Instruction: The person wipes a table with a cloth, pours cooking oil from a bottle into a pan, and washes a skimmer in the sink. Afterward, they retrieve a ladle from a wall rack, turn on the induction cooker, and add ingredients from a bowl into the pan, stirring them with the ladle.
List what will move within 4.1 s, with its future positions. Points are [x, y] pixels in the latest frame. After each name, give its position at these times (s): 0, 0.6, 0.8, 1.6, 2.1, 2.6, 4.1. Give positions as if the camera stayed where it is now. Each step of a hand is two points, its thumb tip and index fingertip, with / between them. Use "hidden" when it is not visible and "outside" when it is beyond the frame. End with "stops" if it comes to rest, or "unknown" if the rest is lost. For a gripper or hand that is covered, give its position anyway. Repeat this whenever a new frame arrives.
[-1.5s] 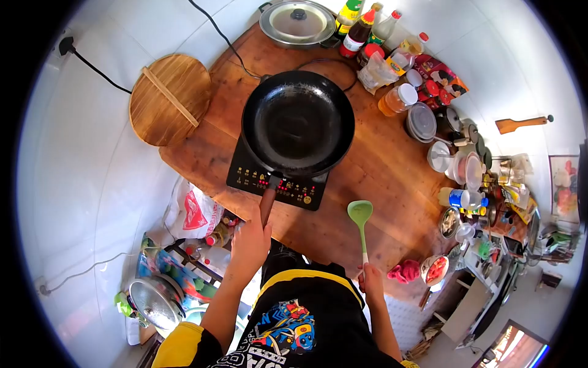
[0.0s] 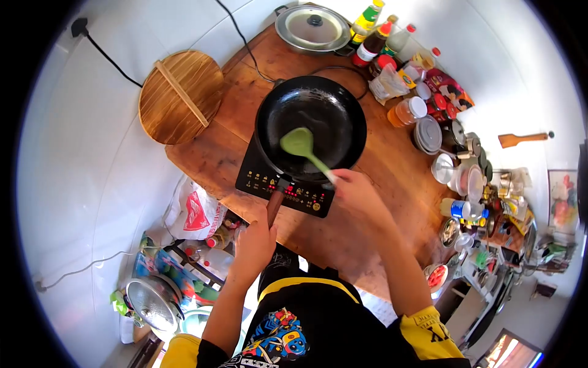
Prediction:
green ladle with white handle: [310, 155] [302, 145] [325, 135] [367, 140] [379, 156] [409, 180] [328, 137]
small steel bowl: [448, 232] [448, 232] [448, 232] [448, 232] [448, 232] [449, 231] [289, 274]
left hand: [274, 227]/[264, 213] [272, 227]/[259, 210] [273, 229]/[260, 210] [280, 231]/[273, 209] [315, 220]/[311, 197] [391, 274]/[390, 270] [264, 268]/[273, 256]
right hand: [336, 176]/[331, 174] [335, 172]/[332, 166] [344, 164]/[341, 159] [360, 173]/[371, 166] [356, 189]/[365, 181] [442, 245]/[438, 244] [337, 190]/[346, 169]

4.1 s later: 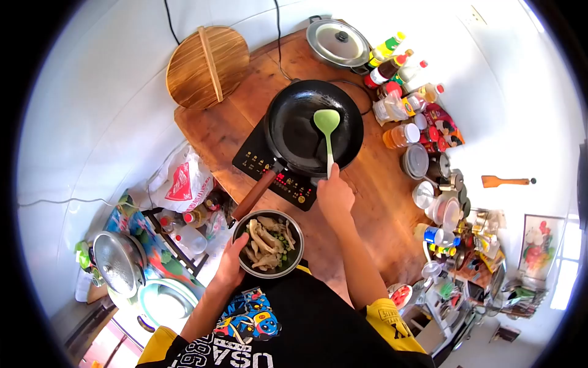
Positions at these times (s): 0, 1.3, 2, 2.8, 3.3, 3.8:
green ladle with white handle: [328, 136] [307, 162] [301, 145] [304, 129] [297, 141] [311, 155]
small steel bowl: [268, 244] [278, 246] [283, 236] [290, 246] [289, 250] [297, 251]
left hand: [245, 234]/[255, 227] [258, 246]/[265, 231] [265, 248]/[272, 222] [273, 257]/[283, 243] [271, 259]/[281, 243] [279, 259]/[289, 241]
right hand: [326, 182]/[337, 167] [331, 188]/[329, 179] [326, 174]/[323, 165] [319, 159]/[320, 151] [319, 168]/[318, 160] [335, 176]/[334, 168]

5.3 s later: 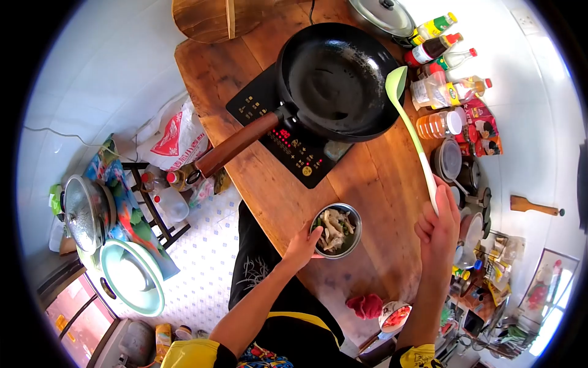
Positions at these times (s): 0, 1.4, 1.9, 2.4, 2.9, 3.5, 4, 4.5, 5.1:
green ladle with white handle: [408, 124] [395, 115] [405, 124] [385, 128] [388, 133] [362, 118] [366, 101] [370, 95] [352, 114]
small steel bowl: [335, 231] [330, 233] [326, 233] [329, 235] [311, 236] [329, 235] stops
left hand: [321, 227]/[319, 220] [315, 236]/[313, 228] [314, 242]/[309, 226] [315, 244]/[309, 234] [312, 239]/[309, 230] [253, 197]/[249, 203] [240, 206]/[246, 212] stops
right hand: [446, 187]/[432, 179] [421, 166]/[416, 161] [433, 182]/[426, 174] [415, 185]/[410, 176] [378, 157]/[379, 161] [350, 145]/[349, 140] [381, 138]/[385, 138] [384, 122]/[389, 126] [383, 140]/[386, 144]

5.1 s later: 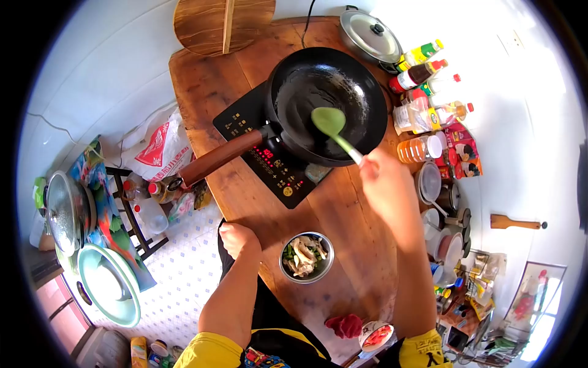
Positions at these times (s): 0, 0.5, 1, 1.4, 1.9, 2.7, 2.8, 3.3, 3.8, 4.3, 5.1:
green ladle with white handle: [336, 136] [324, 135] [309, 127] [303, 128] [322, 113] [317, 153] [311, 140] [328, 130] [370, 145] [366, 169] [383, 202]
small steel bowl: [307, 257] [307, 257] [307, 257] [307, 257] [307, 257] [307, 257] [307, 257] [307, 257] [307, 257] [285, 276] [262, 299]
left hand: [221, 225]/[230, 230] [222, 226]/[231, 229] [222, 225]/[230, 229] [222, 226]/[231, 229] [222, 226]/[231, 228] [225, 220]/[234, 221] [225, 226]/[232, 227] [268, 302]/[267, 297] [290, 272]/[284, 260] [270, 296]/[264, 283] [250, 327]/[250, 301]
right hand: [365, 163]/[368, 166] [356, 165]/[361, 166] [345, 155]/[350, 157] [339, 158]/[344, 158] [353, 137]/[358, 141] [356, 176]/[361, 176] [347, 162]/[352, 160] [352, 151]/[359, 153] [402, 181]/[403, 181] [409, 214]/[405, 214] [412, 259]/[405, 257]

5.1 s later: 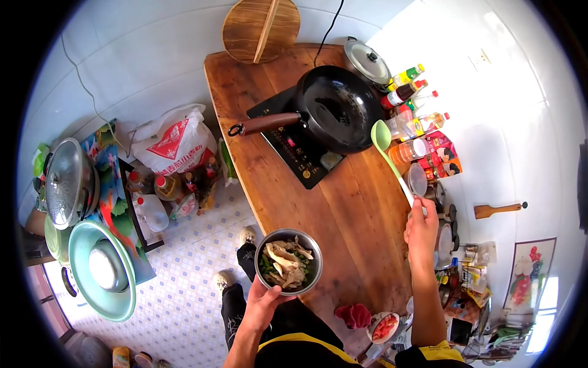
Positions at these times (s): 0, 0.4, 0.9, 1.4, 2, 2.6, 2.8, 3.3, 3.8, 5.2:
green ladle with white handle: [390, 160] [385, 153] [390, 150] [371, 139] [354, 141] [350, 122] [346, 135] [352, 139] [359, 133] [425, 148]
small steel bowl: [288, 262] [280, 260] [280, 268] [284, 259] [300, 259] [300, 263] [300, 265] [288, 271] [300, 294] [348, 196]
left hand: [280, 287]/[276, 267] [271, 285]/[270, 264] [269, 294]/[268, 271] [273, 285]/[268, 259] [287, 289]/[283, 258] [288, 292]/[284, 262] [288, 291]/[282, 264] [273, 295]/[271, 272] [282, 316]/[283, 293] [334, 210]/[328, 197]
right hand: [417, 200]/[411, 202] [414, 193]/[410, 193] [419, 192]/[414, 193] [404, 166]/[400, 170] [386, 159]/[384, 163] [370, 134]/[373, 136] [377, 143]/[379, 148] [383, 147]/[387, 151] [387, 150]/[384, 155] [440, 175]/[436, 183]

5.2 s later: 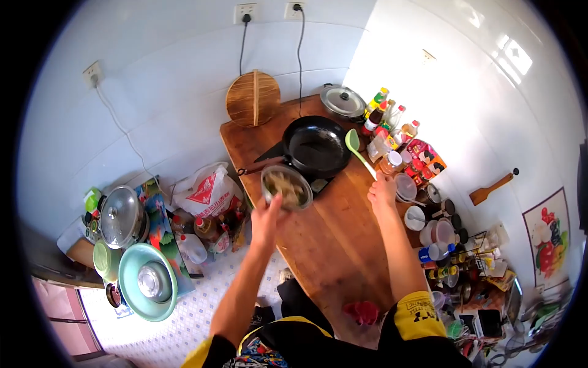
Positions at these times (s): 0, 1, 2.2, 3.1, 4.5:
green ladle with white handle: [359, 154] [336, 145] [322, 156] [329, 142] [305, 158]
small steel bowl: [287, 188] [319, 252] [338, 253] stops
left hand: [279, 195]/[282, 193] [312, 258]/[313, 257] [247, 162]/[245, 163] [254, 169]/[251, 165] [255, 168]/[254, 171]
right hand: [379, 169]/[379, 176] [339, 153]/[345, 156] [339, 168]/[336, 163] [351, 160]/[348, 151] [313, 165]/[317, 168]

